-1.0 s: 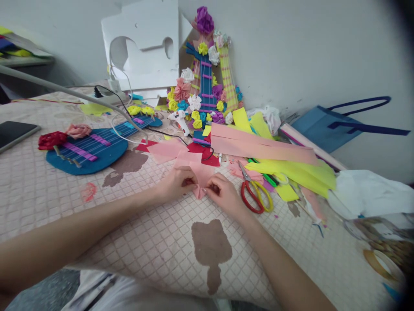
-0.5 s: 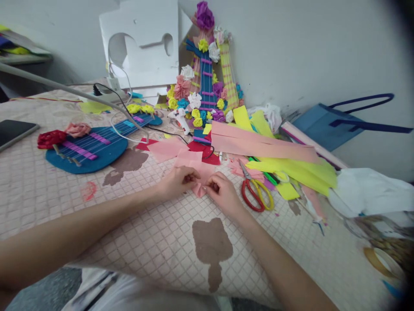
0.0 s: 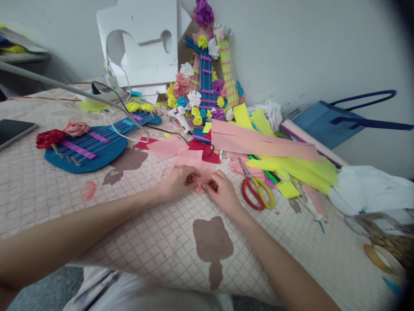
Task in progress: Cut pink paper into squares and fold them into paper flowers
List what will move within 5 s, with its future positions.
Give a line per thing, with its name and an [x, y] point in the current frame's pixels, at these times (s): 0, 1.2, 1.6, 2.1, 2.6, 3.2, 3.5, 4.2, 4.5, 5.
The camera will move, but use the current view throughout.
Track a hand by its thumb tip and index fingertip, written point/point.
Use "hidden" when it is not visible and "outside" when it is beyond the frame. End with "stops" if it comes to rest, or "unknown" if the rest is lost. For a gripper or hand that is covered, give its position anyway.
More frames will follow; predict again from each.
left hand: [193, 183]/[199, 179] [193, 184]/[192, 185] [194, 183]/[193, 185] [193, 183]/[192, 184] [192, 183]/[192, 183] [193, 183]/[196, 183] [194, 184]/[196, 184] [195, 187]/[195, 184] [196, 186]/[195, 184] [194, 193]/[194, 184]
right hand: [205, 185]/[207, 187] [206, 187]/[209, 190] [204, 185]/[207, 187] [205, 186]/[207, 187] [205, 185]/[207, 184] [205, 185]/[204, 185] [205, 186]/[203, 186] [201, 196]/[204, 188] [205, 188]/[203, 187] [205, 188]/[203, 187]

